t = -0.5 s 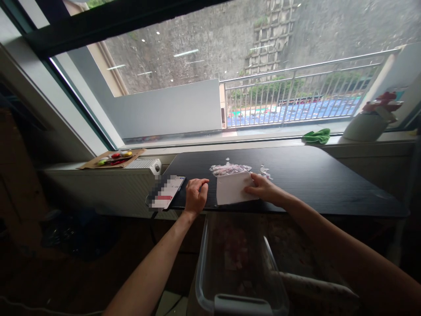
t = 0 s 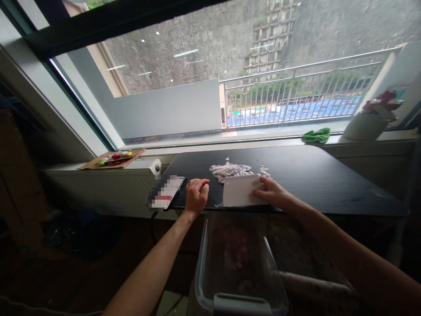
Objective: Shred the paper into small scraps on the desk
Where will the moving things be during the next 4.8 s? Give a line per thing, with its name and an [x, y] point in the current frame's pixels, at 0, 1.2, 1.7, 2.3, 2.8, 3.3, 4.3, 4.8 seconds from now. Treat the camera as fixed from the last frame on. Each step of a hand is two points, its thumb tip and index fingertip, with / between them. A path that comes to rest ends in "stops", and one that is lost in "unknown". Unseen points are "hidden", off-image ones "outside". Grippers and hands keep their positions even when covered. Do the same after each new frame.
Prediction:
white plastic scraper card: [243, 190] [249, 188] [250, 189] [248, 188] [233, 187] [247, 180] [253, 178] [253, 175]
left hand: [206, 184]/[210, 183] [206, 185]/[211, 184] [206, 184]/[211, 184] [206, 184]/[211, 184] [206, 184]/[210, 183] [206, 184]/[211, 184] [217, 195]/[218, 193] [217, 194]/[218, 193]
right hand: [251, 193]/[252, 186] [256, 192]/[258, 183] [257, 193]/[259, 183] [256, 194]/[257, 185] [243, 190]/[245, 183] [257, 184]/[256, 176] [262, 180]/[264, 178] [260, 181]/[260, 178]

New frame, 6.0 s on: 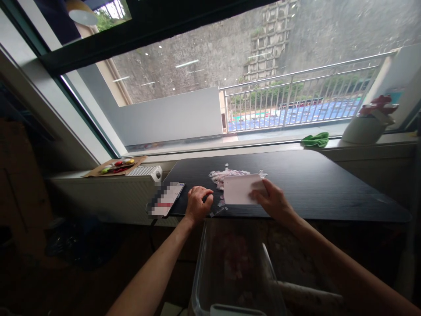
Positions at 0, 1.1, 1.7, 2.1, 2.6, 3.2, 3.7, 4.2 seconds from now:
white plastic scraper card: [243, 190] [239, 197] [242, 189] [255, 188] [258, 182] [267, 185] [261, 186] [280, 186]
right hand: [254, 191]/[255, 189] [249, 195]/[249, 192] [253, 189]/[252, 186] [266, 187]/[266, 185] [269, 183]/[267, 180] [280, 186]/[279, 185] [274, 186]/[275, 185] [292, 187]/[292, 183]

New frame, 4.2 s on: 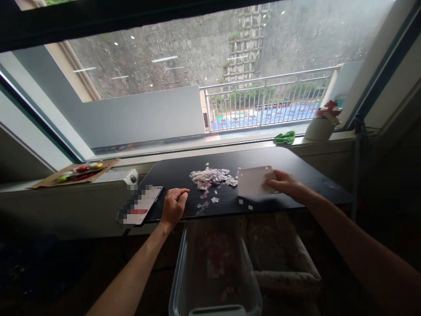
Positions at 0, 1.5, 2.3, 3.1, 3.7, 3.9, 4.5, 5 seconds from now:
white plastic scraper card: [255, 182] [266, 187] [256, 182] [239, 184] [240, 186] [241, 186] [243, 186] [227, 185]
left hand: [186, 192]/[190, 193] [185, 192]/[190, 193] [187, 194]/[191, 194] [214, 205]/[216, 204] [220, 202]/[220, 202] [220, 203]/[220, 201] [211, 202]/[213, 202] [204, 198]/[204, 200]
right hand: [265, 182]/[265, 178] [275, 189]/[272, 183] [262, 184]/[261, 179] [251, 185]/[252, 183] [250, 187]/[252, 186] [252, 188]/[253, 186] [254, 187]/[256, 186] [239, 185]/[240, 184]

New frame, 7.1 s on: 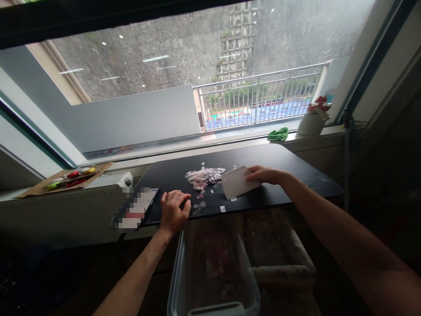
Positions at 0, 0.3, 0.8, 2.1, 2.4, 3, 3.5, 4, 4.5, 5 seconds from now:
white plastic scraper card: [238, 182] [246, 187] [239, 183] [266, 185] [271, 184] [218, 186] [221, 186] [220, 193] [216, 189] [213, 193]
right hand: [244, 182]/[243, 180] [254, 187]/[252, 183] [248, 181]/[244, 175] [276, 185]/[274, 182] [280, 184]/[279, 179] [226, 187]/[228, 183] [227, 188]/[228, 185] [226, 195]/[225, 192] [222, 190]/[223, 186] [219, 192]/[220, 189]

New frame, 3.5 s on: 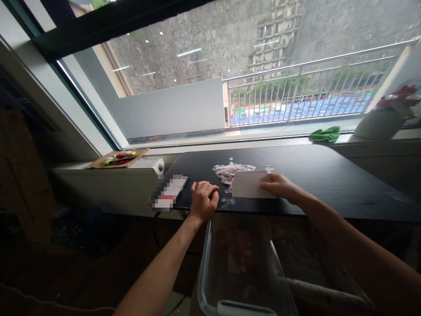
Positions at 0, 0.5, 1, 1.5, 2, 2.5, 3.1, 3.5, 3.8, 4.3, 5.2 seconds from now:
white plastic scraper card: [252, 184] [251, 191] [246, 186] [242, 190] [248, 191] [246, 187] [249, 180] [248, 180] [249, 179] [252, 181] [250, 187]
left hand: [215, 193]/[219, 192] [215, 193]/[219, 191] [215, 193]/[220, 191] [215, 192]/[219, 191] [215, 192]/[219, 191] [214, 192]/[219, 191] [208, 190]/[211, 188] stops
right hand: [259, 187]/[259, 184] [258, 194]/[257, 191] [253, 189]/[253, 184] [250, 190]/[250, 187] [255, 191]/[253, 188] [256, 187]/[254, 183] [257, 181]/[258, 179] [256, 182]/[257, 181] [258, 182]/[258, 181] [261, 182]/[261, 181] [262, 184]/[260, 183]

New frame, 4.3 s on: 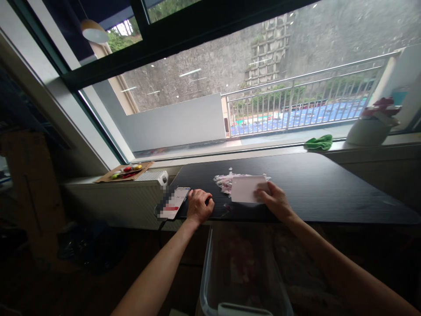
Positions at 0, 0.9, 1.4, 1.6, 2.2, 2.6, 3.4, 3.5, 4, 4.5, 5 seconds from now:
white plastic scraper card: [249, 190] [249, 195] [241, 194] [243, 197] [262, 194] [261, 195] [259, 205] [259, 202] [257, 184] [280, 190] [304, 197]
right hand: [258, 190]/[258, 189] [259, 192]/[258, 192] [251, 196]/[251, 193] [253, 197]/[253, 195] [271, 198]/[271, 196] [271, 198]/[269, 195] [268, 203]/[266, 201] [269, 201]/[267, 198] [266, 187]/[266, 185] unknown

